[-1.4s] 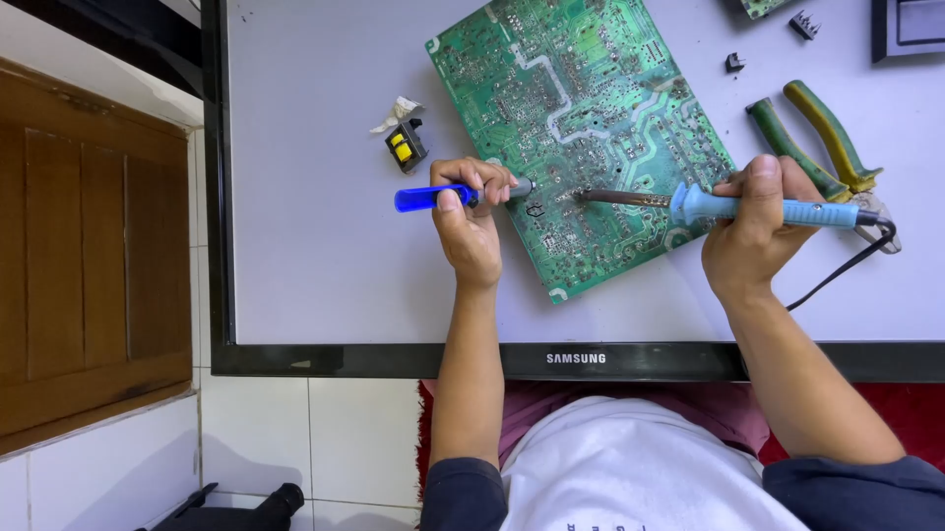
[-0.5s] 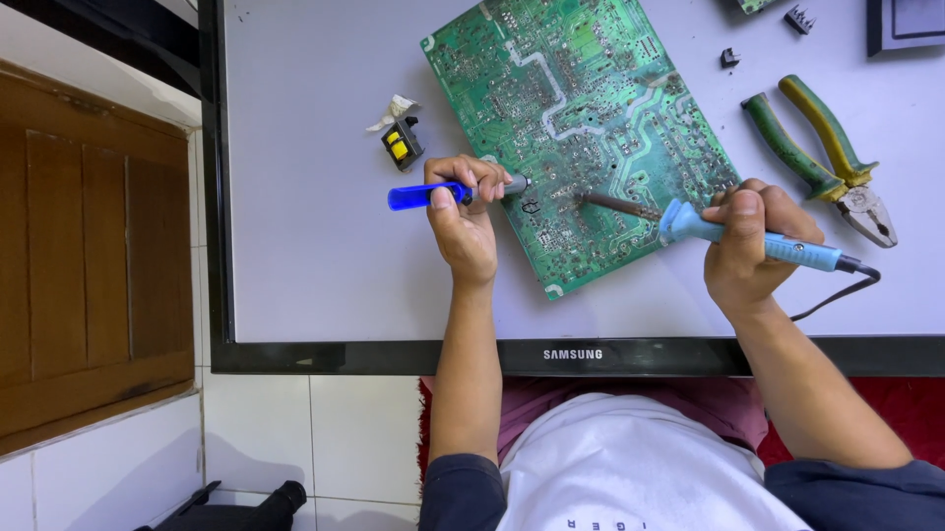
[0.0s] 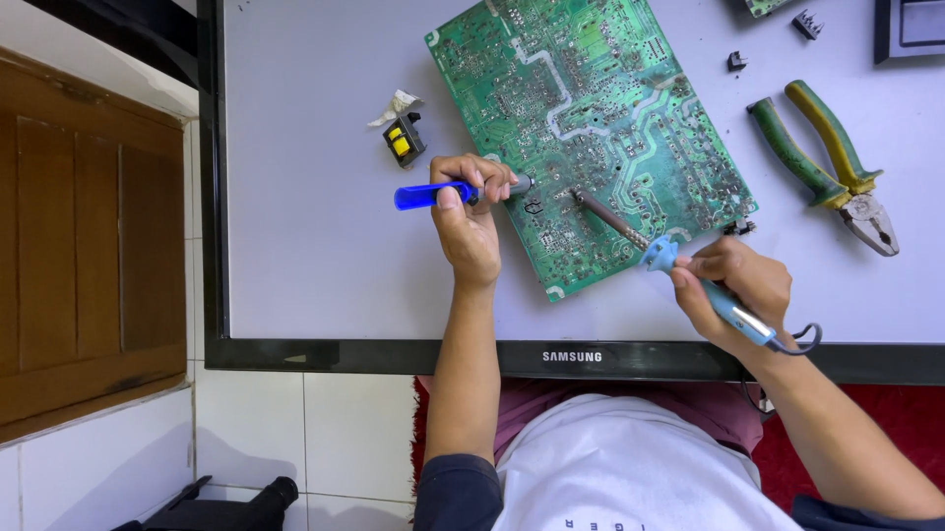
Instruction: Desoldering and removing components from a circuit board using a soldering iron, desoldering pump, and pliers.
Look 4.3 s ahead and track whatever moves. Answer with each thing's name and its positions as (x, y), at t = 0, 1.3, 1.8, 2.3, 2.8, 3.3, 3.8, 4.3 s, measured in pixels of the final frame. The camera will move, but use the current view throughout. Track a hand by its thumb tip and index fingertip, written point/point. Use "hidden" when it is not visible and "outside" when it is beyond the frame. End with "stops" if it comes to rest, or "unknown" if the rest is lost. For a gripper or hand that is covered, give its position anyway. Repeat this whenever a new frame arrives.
light blue soldering iron: (673, 264) (676, 237) (692, 239) (711, 240) (712, 238) (722, 186) (713, 63) outside
blue and grey desoldering pump: (464, 192) (462, 193) (461, 192) (506, 184) (525, 174) (475, 184) (500, 190) (461, 195)
left hand: (445, 190)/(474, 186) (446, 190)/(474, 188) (446, 190)/(473, 187) (495, 177)/(520, 182) (539, 176)/(545, 172) (505, 174)/(498, 169) (491, 181)/(514, 205) (449, 187)/(481, 187)
right hand: (676, 271)/(697, 281) (689, 225)/(704, 253) (712, 223)/(720, 250) (734, 227)/(735, 253) (733, 220)/(740, 247) (749, 175)/(732, 177) (734, 13)/(738, 47) outside/(715, 6)

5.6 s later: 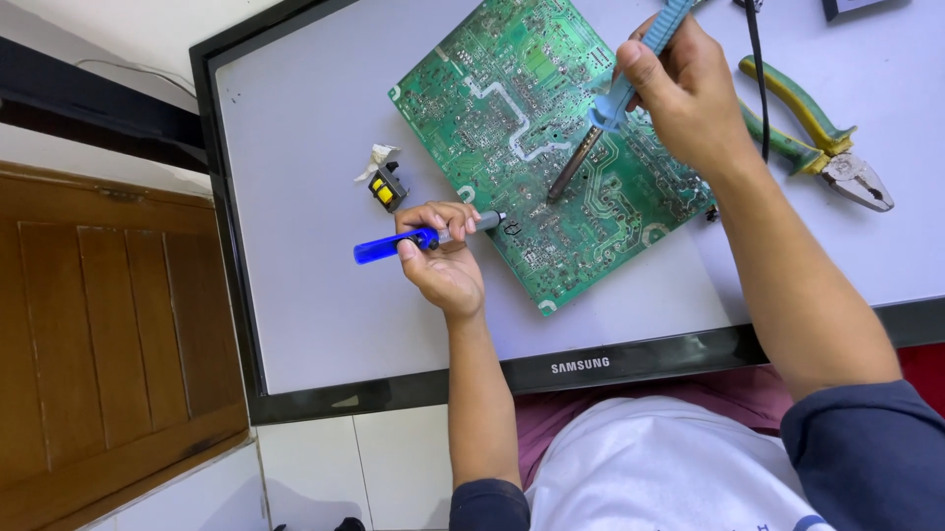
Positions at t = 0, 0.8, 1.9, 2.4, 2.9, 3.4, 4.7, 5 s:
light blue soldering iron: (620, 91) (580, 169) (681, 99) (771, 15) (694, 40) (652, 111) (665, 140) (685, 158)
blue and grey desoldering pump: (431, 237) (432, 230) (515, 179) (401, 220) (397, 226) (440, 238) (453, 211) (476, 204)
left hand: (405, 240)/(439, 230) (401, 230)/(434, 223) (542, 176)/(540, 174) (391, 207)/(395, 195) (387, 215)/(398, 210) (385, 282)/(458, 244) (419, 211)/(456, 205) (447, 202)/(482, 200)
right hand: (621, 47)/(630, 59) (560, 164)/(582, 163) (696, 52)/(702, 60) outside/(796, 8) outside/(722, 7) (664, 66)/(677, 65) (666, 122)/(675, 118) (695, 150)/(689, 136)

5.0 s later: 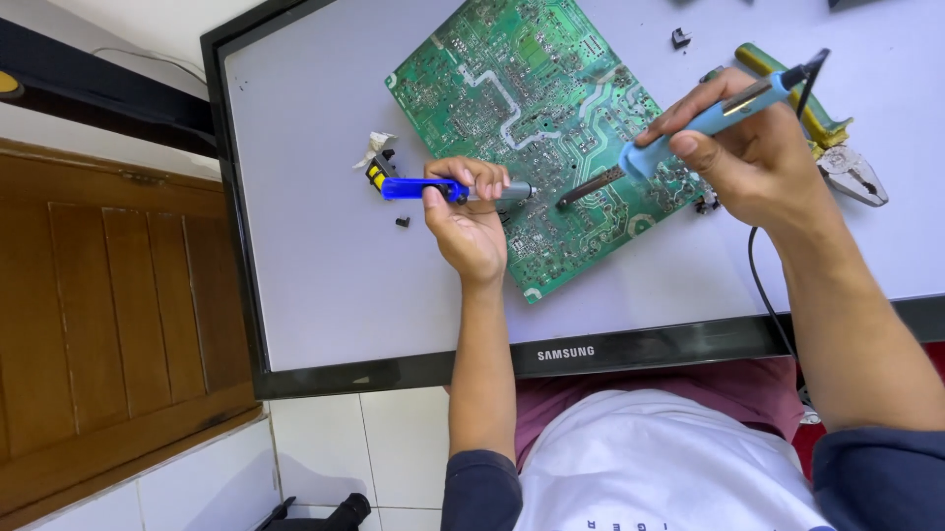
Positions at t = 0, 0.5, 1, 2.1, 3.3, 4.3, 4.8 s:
light blue soldering iron: (664, 148) (667, 143) (673, 130) (651, 132) (642, 136) (698, 120) (651, 144)
blue and grey desoldering pump: (459, 190) (482, 183) (420, 197) (432, 210) (451, 196) (438, 187) (429, 214)
left hand: (430, 188)/(465, 187) (479, 188)/(495, 174) (417, 197)/(430, 186) (425, 207)/(455, 207) (432, 192)/(458, 187) (467, 171)/(464, 169) (381, 250)/(453, 224)
right hand: (672, 139)/(669, 125) (682, 128)/(679, 117) (694, 101)/(695, 103) (675, 104)/(678, 103) (658, 116)/(669, 112) (727, 85)/(728, 90) (663, 123)/(679, 118)

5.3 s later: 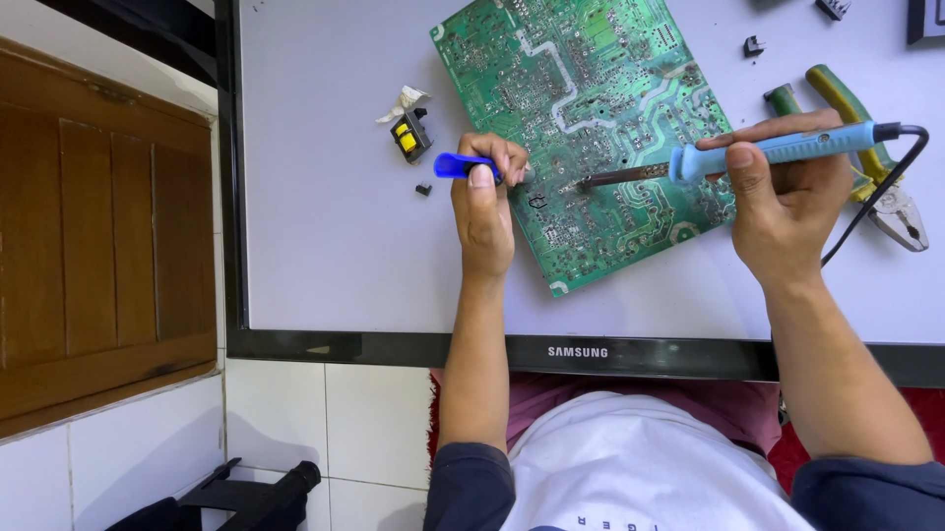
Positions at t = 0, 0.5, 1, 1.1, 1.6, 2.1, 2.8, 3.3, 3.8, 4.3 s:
light blue soldering iron: (713, 159) (731, 156) (711, 162) (704, 169) (673, 57) (619, 49) (586, 61) (634, 28) (635, 50) (659, 79)
blue and grey desoldering pump: (484, 170) (481, 175) (479, 177) (479, 176) (454, 181) (444, 178) stops
left hand: (486, 168)/(505, 172) (475, 175)/(504, 182) (471, 176)/(504, 178) (473, 175)/(505, 177) (433, 180)/(472, 179) (420, 175)/(459, 176) stops
right hand: (741, 143)/(745, 139) (754, 150)/(766, 135) (732, 154)/(735, 143) (721, 169)/(729, 151) (679, 7)/(686, 26) outside/(636, 19) (564, 26)/(608, 37) outside/(648, 6) (634, 9)/(648, 29) (681, 62)/(667, 59)

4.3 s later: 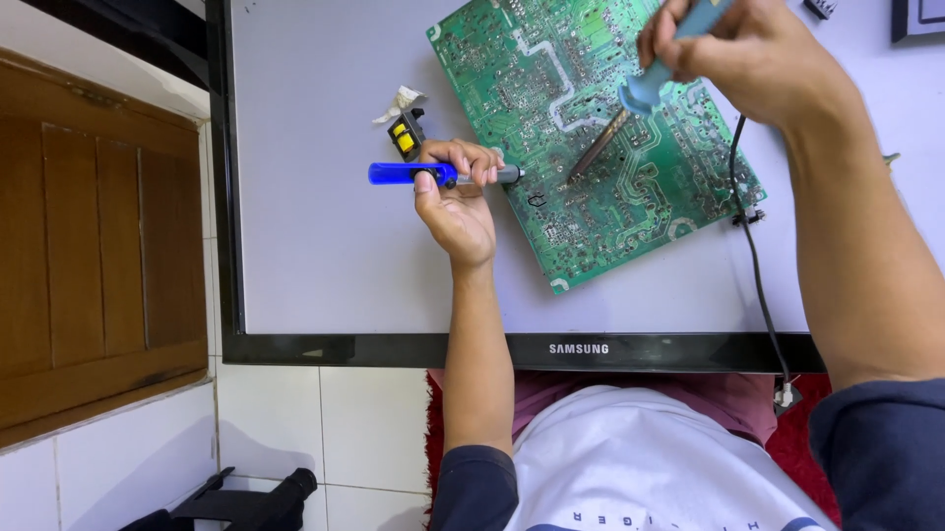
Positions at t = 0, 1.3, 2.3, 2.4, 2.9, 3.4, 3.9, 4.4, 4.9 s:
light blue soldering iron: (654, 77) (716, 212) (733, 194) (706, 208) (711, 215) (682, 243) (633, 268) (638, 257) (639, 259)
right hand: (675, 60)/(661, 57) (724, 236)/(706, 220) (737, 215)/(719, 196) (719, 227)/(703, 208) (719, 235)/(702, 216) (697, 259)/(682, 250) (635, 291)/(646, 301) (646, 262)/(644, 277) (646, 267)/(649, 287)

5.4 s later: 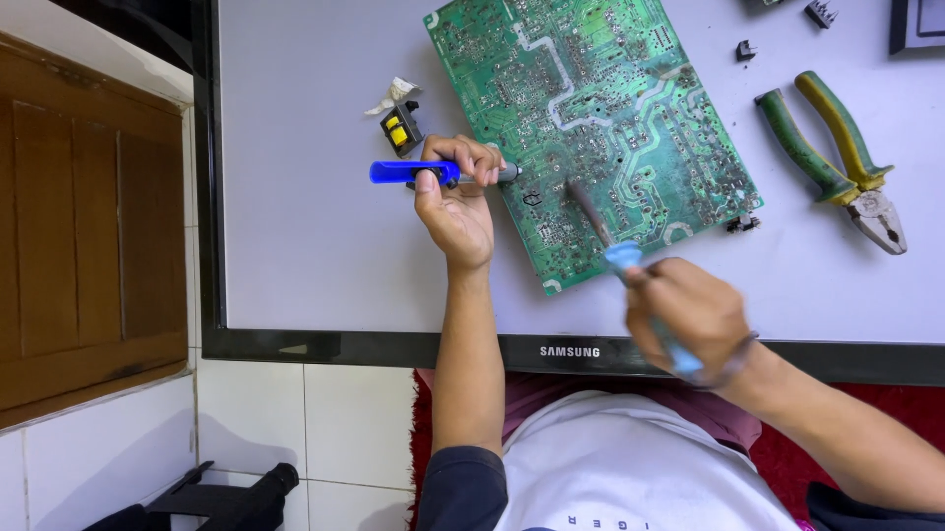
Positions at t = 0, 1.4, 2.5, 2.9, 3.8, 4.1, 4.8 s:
light blue soldering iron: (631, 271) (737, 221) (739, 202) (716, 222) (716, 145) (730, 169) (761, 164)
blue and grey desoldering pump: (446, 174) (538, 169) (487, 162) (470, 174) (498, 185) (504, 187) (523, 186)
left hand: (428, 170)/(467, 174) (568, 170)/(565, 168) (490, 160)/(514, 174) (468, 172)/(496, 183) (488, 187)/(519, 197) (495, 188)/(523, 199) (522, 189)/(549, 196)
right hand: (640, 281)/(645, 293) (769, 218)/(763, 227) (818, 190)/(753, 192) (776, 214)/(734, 216) (745, 96)/(735, 138) (754, 127)/(761, 162) (806, 112)/(797, 127)

